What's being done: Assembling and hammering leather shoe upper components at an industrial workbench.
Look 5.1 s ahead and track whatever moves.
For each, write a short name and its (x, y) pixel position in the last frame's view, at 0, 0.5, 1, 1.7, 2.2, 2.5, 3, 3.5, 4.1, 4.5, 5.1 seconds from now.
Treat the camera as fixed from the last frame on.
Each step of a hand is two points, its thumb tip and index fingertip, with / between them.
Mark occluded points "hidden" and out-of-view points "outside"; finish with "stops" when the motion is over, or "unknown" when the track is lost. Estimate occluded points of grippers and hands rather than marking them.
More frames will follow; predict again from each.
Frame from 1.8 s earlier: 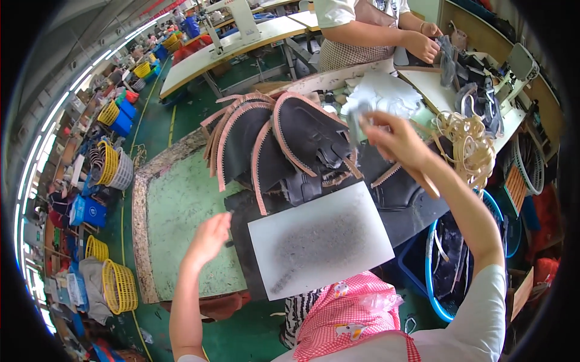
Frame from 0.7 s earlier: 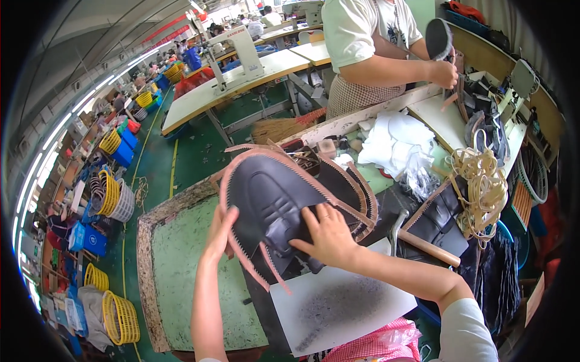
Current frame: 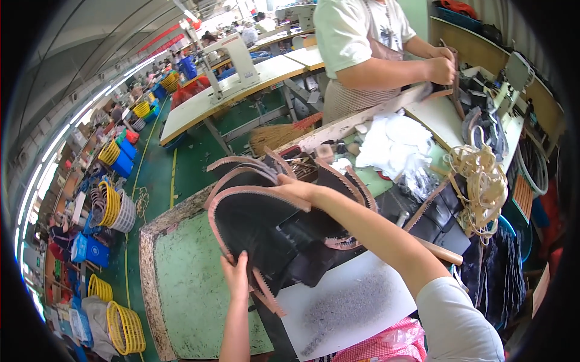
hammer with wooden handle: (426, 246) (426, 246) (426, 246) (388, 249) (404, 240) (346, 296) (348, 296) (341, 300) (338, 299) (338, 299) (334, 302)
small metal hole punch: hidden hidden hidden (269, 296) (276, 301) (300, 293) (302, 294) (301, 297) (300, 294) (303, 296) (294, 297)
stack of black leather shoe uppers: (272, 231) (290, 214) (296, 197) (276, 231) stops
left hand: (241, 252)/(234, 253) (260, 182)/(248, 159) (295, 188)/(294, 181) (273, 301)/(284, 300) (283, 305)/(285, 300) (305, 297)/(304, 289) (309, 298)/(307, 292) (310, 302)/(311, 297) (302, 293)/(306, 291) (311, 300)/(312, 293) (300, 298)/(304, 293)
right hand: (264, 191)/(267, 186) (307, 220)/(315, 209) (350, 214)/(326, 203) (400, 272)/(392, 261) (407, 255)/(407, 245) (362, 306)/(358, 299) (358, 309)/(360, 304) (351, 310)/(352, 300) (351, 307)/(349, 299) (352, 306)/(348, 297) (347, 310)/(346, 302)

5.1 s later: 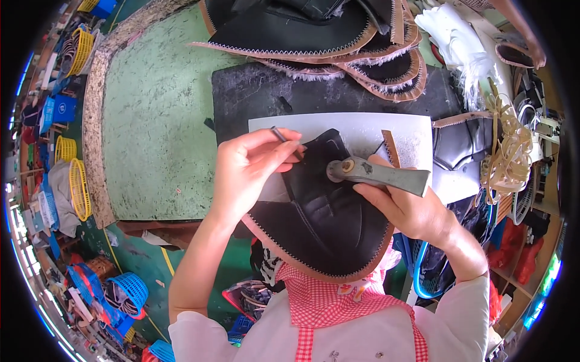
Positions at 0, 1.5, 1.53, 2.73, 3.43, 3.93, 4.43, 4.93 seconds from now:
hammer with wooden handle: (376, 174) (416, 101) (424, 74) (473, 135) (468, 145) (369, 200) (374, 201) (440, 192)
small metal hole punch: (285, 140) hidden hidden (138, 47) (225, 89) (316, 146) (302, 145) (320, 160)
black shoe upper with tan trim: (324, 213) (330, 210) (331, 213) (183, 138) stops
black shoe upper with tan trim: outside outside outside (260, 49) (300, 169) (318, 220) (315, 221) (329, 222)
left hand: (294, 144)/(301, 138) (291, 145)/(280, 144) (306, 151)/(288, 144) (157, 55)/(146, 51) (252, 114)/(277, 82) (305, 158)/(309, 146) (312, 157)/(314, 144) (323, 165)/(325, 154)
right hand: (360, 191)/(363, 178) (377, 138)/(380, 122) (382, 102)/(392, 92) (451, 137)/(440, 117) (449, 148)/(435, 130) (362, 213)/(372, 200) (358, 209)/(369, 200) (392, 208)/(395, 192)

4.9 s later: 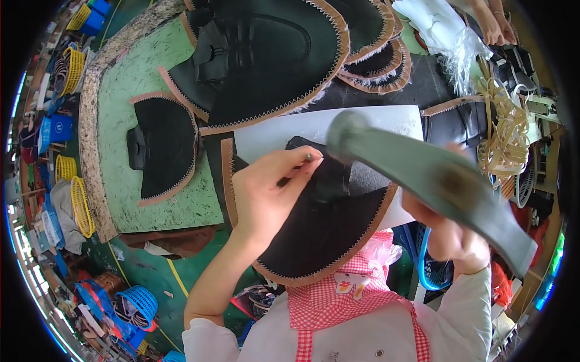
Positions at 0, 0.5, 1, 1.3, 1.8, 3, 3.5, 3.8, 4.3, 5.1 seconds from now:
hammer with wooden handle: (430, 181) (378, 171) (376, 186) (383, 178) (389, 176) (358, 200) (375, 196) (376, 193) (380, 169) (382, 168)
small metal hole punch: (309, 157) (296, 145) (294, 145) (305, 147) (303, 150) hidden (293, 137) (285, 137) (282, 137) (297, 131)
black shoe upper with tan trim: (317, 219) (313, 219) (311, 220) (315, 220) (313, 221) (145, 143) stops
black shoe upper with tan trim: (263, 56) (263, 56) (263, 56) (263, 56) (263, 56) (284, 110) (324, 210) (322, 208) (327, 204) (328, 209)
left hand: (313, 162)/(313, 151) (307, 157)/(308, 147) (306, 154)/(308, 144) (316, 157)/(317, 150) (310, 159)/(314, 153) (135, 122)/(135, 129) (300, 144)/(303, 134) (296, 140)/(296, 134) (297, 144)/(300, 135) (307, 138)/(309, 126)
right hand: (381, 200)/(384, 184) (365, 188)/(367, 177) (363, 200)/(368, 189) (371, 195)/(374, 184) (374, 193)/(376, 184) (363, 200)/(373, 187) (362, 210)/(374, 196) (360, 201)/(372, 190) (358, 187)/(359, 171) (369, 187)/(365, 173)

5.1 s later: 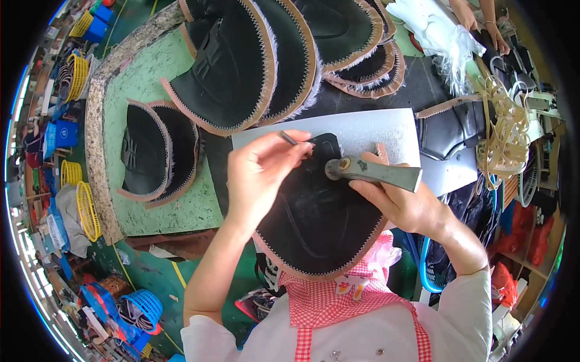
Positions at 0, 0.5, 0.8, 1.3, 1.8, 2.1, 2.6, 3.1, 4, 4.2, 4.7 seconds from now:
hammer with wooden handle: (372, 172) (380, 183) (375, 168) (383, 129) (266, 80) (298, 174) (362, 213) (384, 198) (374, 204) (374, 203) (423, 233)
small metal hole punch: (290, 139) (291, 142) (291, 143) (223, 139) (160, 138) (129, 138) (295, 166) (290, 165) (278, 158) (296, 168) (315, 186)
black shoe upper with tan trim: (319, 213) (320, 217) (320, 213) (320, 208) (155, 156) stops
black shoe upper with tan trim: (227, 71) (227, 71) (227, 71) (227, 71) (220, 71) (242, 137) (302, 225) (301, 226) (302, 229) (301, 230) (300, 239)
left hand: (299, 146)/(302, 134) (304, 160)/(307, 153) (300, 150)/(306, 143) (295, 137)/(283, 134) (122, 147)/(110, 154) (134, 142)/(147, 146) (300, 176)/(303, 165) (301, 173)/(300, 164) (291, 165)/(295, 153) (303, 178)/(309, 166) (311, 189)/(315, 179)
right hand: (359, 191)/(355, 177) (361, 192)/(360, 175) (360, 184)/(360, 170) (359, 146)/(366, 135) (272, 71)/(259, 58) (316, 180)/(325, 166) (359, 219)/(359, 203) (360, 220)/(369, 195) (357, 217)/(364, 208) (359, 215)/(365, 210) (377, 236)/(377, 217)

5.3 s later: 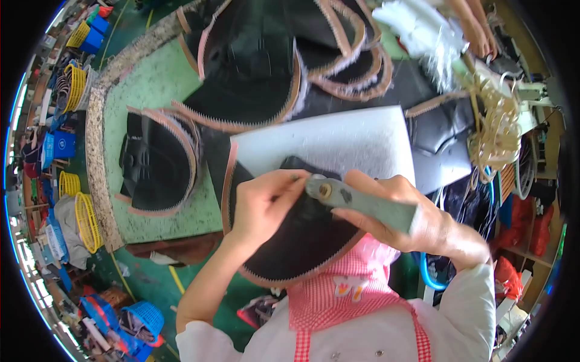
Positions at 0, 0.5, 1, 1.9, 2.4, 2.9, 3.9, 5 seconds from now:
hammer with wooden handle: (361, 202) (309, 57) (341, 241) (363, 189) (370, 177) (363, 165) (401, 162) (336, 63)
small metal hole punch: hidden hidden (227, 93) (281, 151) (291, 141) (285, 140) (307, 153) hidden
black shoe upper with tan trim: (295, 231) (201, 187) (157, 172) stops
black shoe upper with tan trim: (265, 36) (247, 30) (317, 108) (305, 205) (307, 201) (302, 206) (310, 209) (298, 235)
black shoe upper with tan trim: hidden hidden hidden hidden hidden hidden (269, 45) (261, 33)
left hand: (293, 179)/(298, 179) (167, 160)/(149, 162) (277, 117)/(236, 117) (293, 154)/(296, 141) (300, 148)/(302, 141) (296, 147)/(301, 141) (312, 159)/(314, 151) (296, 185)/(280, 171)
right hand: (346, 216)/(349, 198) (325, 53)/(307, 31) (345, 220)/(346, 208) (345, 201)/(357, 187) (356, 194)/(360, 177) (348, 180)/(347, 165) (364, 184)/(367, 174) (343, 68)/(342, 43)

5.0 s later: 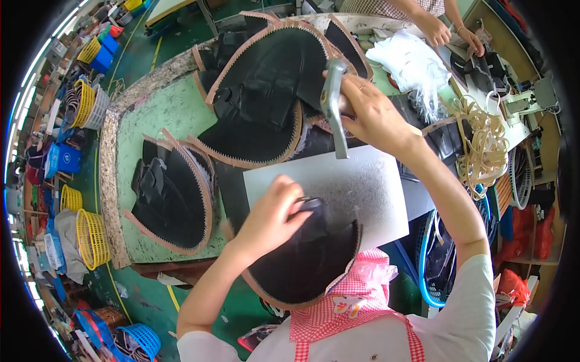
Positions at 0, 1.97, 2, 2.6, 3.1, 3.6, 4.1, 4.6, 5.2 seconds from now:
hammer with wooden handle: (335, 104) (398, 237) (389, 242) (360, 213) (365, 208) (363, 205) (380, 219) (373, 203) (369, 205)
small metal hole punch: hidden (322, 158) (322, 163) (296, 177) (299, 175) (295, 176) (302, 177) (308, 179) (303, 178)
black shoe upper with tan trim: (304, 253) (189, 193) stops
black shoe upper with tan trim: (272, 77) (314, 223) (312, 234) (318, 236) stops
left hand: (301, 211)/(287, 199) (310, 192)/(304, 173) (315, 183)/(307, 166) (305, 187)/(307, 179) (308, 181)/(308, 177) (307, 184)/(311, 176) (313, 201)/(317, 188) (316, 185)/(318, 177) (313, 185)/(316, 180)
right hand: (341, 108)/(340, 86) (384, 250)/(382, 230) (381, 249)/(380, 230) (346, 217)/(350, 209) (348, 216)/(353, 207) (348, 216)/(351, 205) (356, 222)/(356, 203) (361, 213)/(357, 203) (356, 212)/(355, 205)

